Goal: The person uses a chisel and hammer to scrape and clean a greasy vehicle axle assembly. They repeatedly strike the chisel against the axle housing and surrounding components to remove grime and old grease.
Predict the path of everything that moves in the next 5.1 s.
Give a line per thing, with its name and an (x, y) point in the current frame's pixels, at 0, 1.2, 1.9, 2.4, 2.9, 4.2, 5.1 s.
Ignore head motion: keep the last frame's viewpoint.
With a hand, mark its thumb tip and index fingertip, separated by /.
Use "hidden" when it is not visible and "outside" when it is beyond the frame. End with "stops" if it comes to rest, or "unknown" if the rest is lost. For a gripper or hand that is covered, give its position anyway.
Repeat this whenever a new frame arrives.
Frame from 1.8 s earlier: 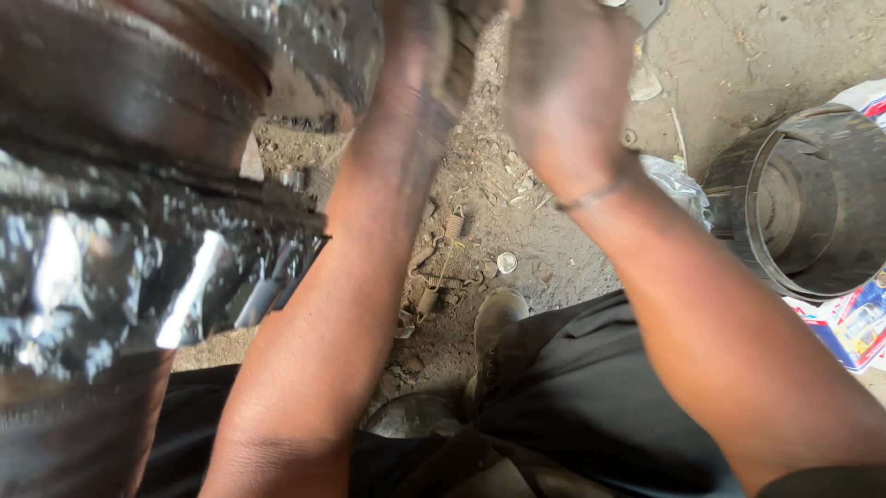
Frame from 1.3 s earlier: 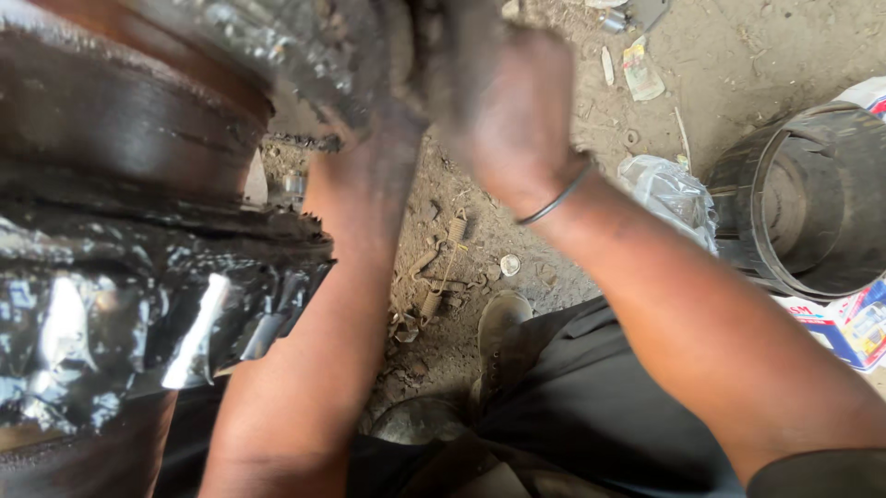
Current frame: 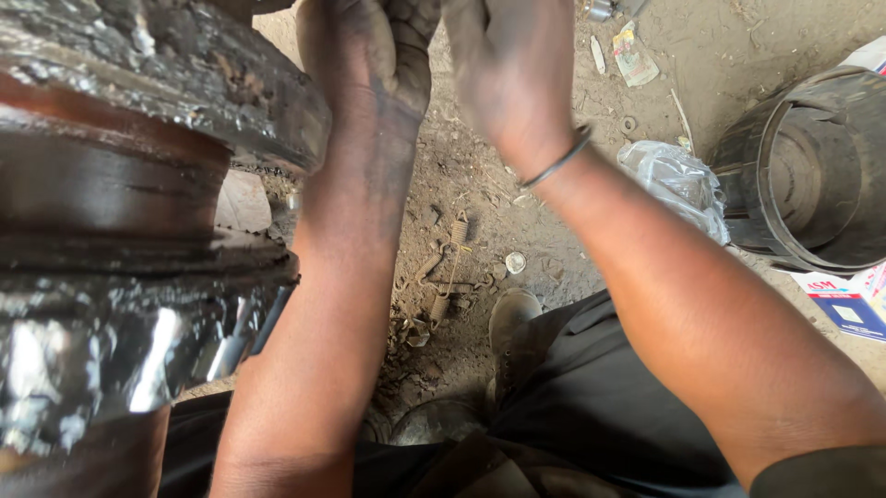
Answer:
flat metal chisel scraper: hidden hidden hidden (372, 7) (368, 2) outside outside
right hand: outside/(454, 25) outside/(420, 34) (397, 29)/(402, 59) (401, 53)/(409, 76) (408, 47)/(419, 76) (378, 55)/(389, 55) (367, 22)/(368, 64)

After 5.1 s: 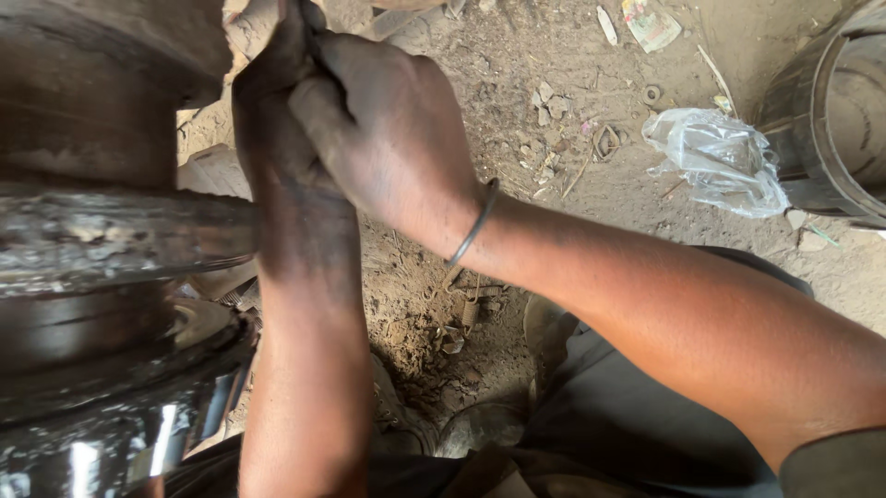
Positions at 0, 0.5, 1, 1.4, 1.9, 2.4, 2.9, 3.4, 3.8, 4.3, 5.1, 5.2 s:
flat metal chisel scraper: (302, 30) (274, 23) (281, 26) (286, 29) (279, 47) hidden hidden hidden hidden (271, 11) outside outside
left hand: (281, 17)/(313, 32) outside/(308, 2) (285, 4)/(327, 14) (265, 16)/(309, 14) (239, 19)/(274, 22) (166, 48)/(198, 44) (177, 20)/(206, 50) (229, 5)/(253, 29) (224, 14)/(251, 35) (265, 27)/(289, 43) (320, 9)/outside (326, 4)/outside
right hand: (322, 70)/(335, 107) (303, 52)/(312, 91) (303, 77)/(328, 106) (292, 74)/(316, 94) (313, 84)/(327, 88) (328, 128)/(353, 127) (358, 157)/(377, 141) (392, 163)/(375, 142) (391, 168)/(386, 150) (412, 193)/(437, 189) (416, 207)/(447, 184) (419, 203)/(449, 178)

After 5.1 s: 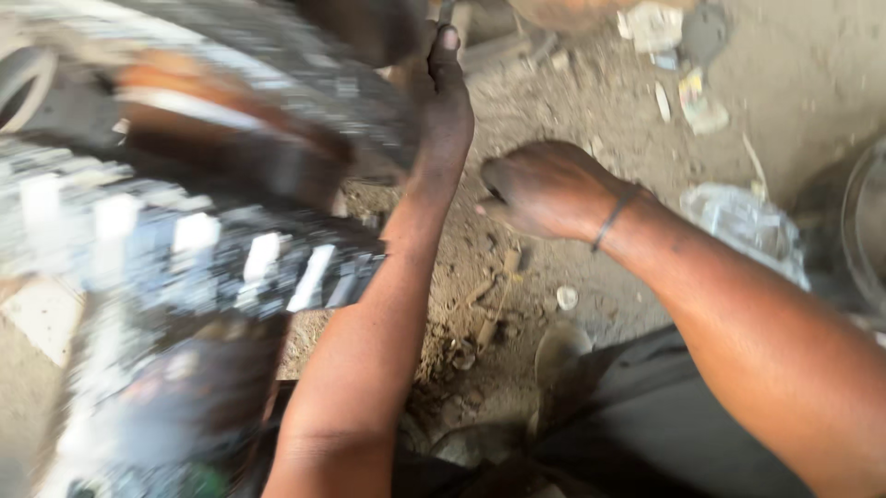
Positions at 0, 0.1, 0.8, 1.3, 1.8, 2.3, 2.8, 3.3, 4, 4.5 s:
flat metal chisel scraper: (446, 14) (457, 24) (550, 103) (564, 56) (598, 63) outside outside outside outside outside
left hand: (442, 33)/(447, 26) (447, 30)/(452, 25) (533, 60)/(552, 58) (555, 54)/(580, 66) (616, 71)/(621, 88) (638, 132)/outside (631, 142)/outside (650, 140)/outside (646, 137)/(637, 4) (635, 134)/outside
right hand: (480, 212)/(511, 199) (484, 209)/(514, 194) (562, 133)/(577, 133) (616, 103)/(622, 83) (650, 120)/(664, 92) outside outside outside outside outside

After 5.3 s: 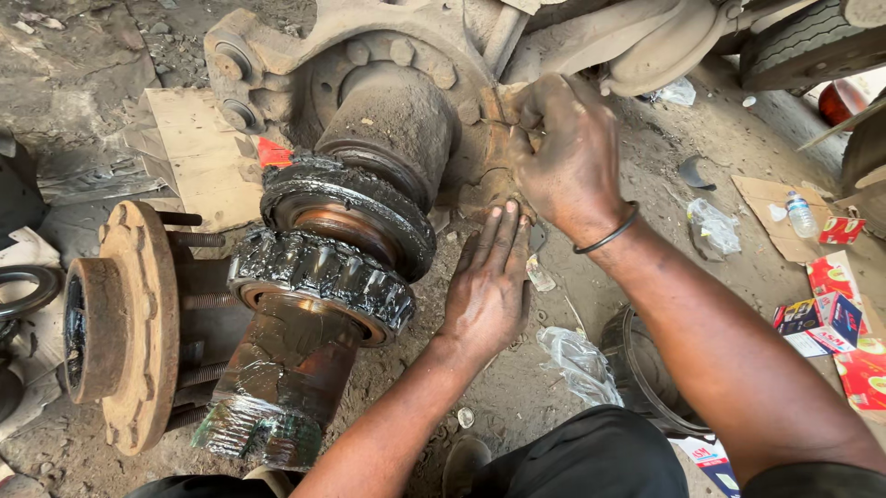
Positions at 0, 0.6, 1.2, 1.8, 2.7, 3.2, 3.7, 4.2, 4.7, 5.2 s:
flat metal chisel scraper: (504, 113) (492, 112) (491, 86) (516, 104) (487, 107) (483, 119) (494, 110) (506, 120) (505, 109) (504, 113)
left hand: (515, 278)/(515, 215) (512, 281)/(516, 221) (508, 278)/(519, 214) (511, 280)/(519, 215) (509, 281)/(519, 215) (509, 280)/(518, 213) (540, 306)/(519, 215) (513, 279)/(521, 217) stops
right hand: (530, 120)/(531, 113) (520, 123)/(513, 114) (513, 100)/(499, 103) (528, 111)/(521, 97) (487, 112)/(493, 97) (491, 114)/(494, 120) (503, 117)/(491, 112) (496, 142)/(498, 138) (500, 139)/(506, 140) (494, 143)/(512, 151)

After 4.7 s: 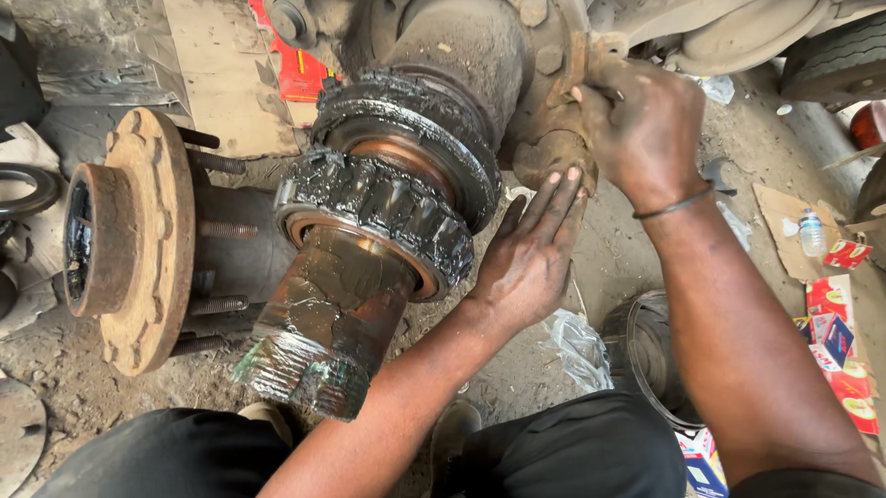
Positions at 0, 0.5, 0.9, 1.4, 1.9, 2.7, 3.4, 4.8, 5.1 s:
flat metal chisel scraper: (577, 66) (577, 70) (571, 68) (577, 58) (572, 68) (575, 62) (576, 58) (574, 89) (570, 80)
right hand: (565, 100)/(570, 102) (559, 103)/(575, 115) (559, 92)/(576, 114) (594, 73)/(597, 90) (567, 88)/(574, 88) (560, 99)/(561, 105) (561, 91)/(574, 100) (564, 100)/(569, 89) (553, 99)/(561, 103)

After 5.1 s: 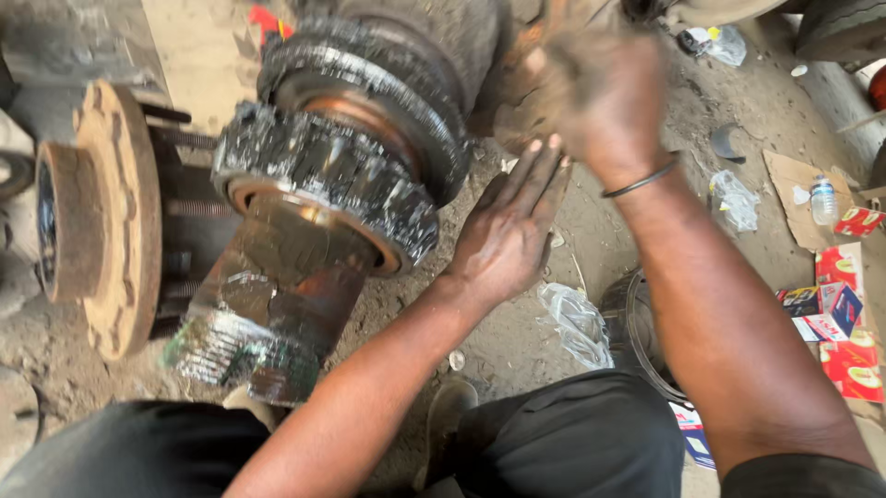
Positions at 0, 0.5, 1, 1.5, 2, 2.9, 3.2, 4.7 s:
flat metal chisel scraper: (554, 30) (556, 36) hidden hidden hidden hidden (466, 204) (456, 198)
left hand: (522, 224)/(558, 154) (525, 227)/(558, 156) (527, 232)/(556, 163) (530, 227)/(552, 165) (535, 234)/(548, 176) (472, 164)/(487, 170) (458, 163)/(447, 166) (441, 167)/(424, 164)
right hand: (535, 54)/(545, 58) (532, 56)/(547, 62) (516, 58)/(522, 55) (506, 70)/(518, 72) (500, 80)/(514, 80) (505, 136)/(517, 149) (486, 211)/(480, 200) (463, 199)/(455, 203)

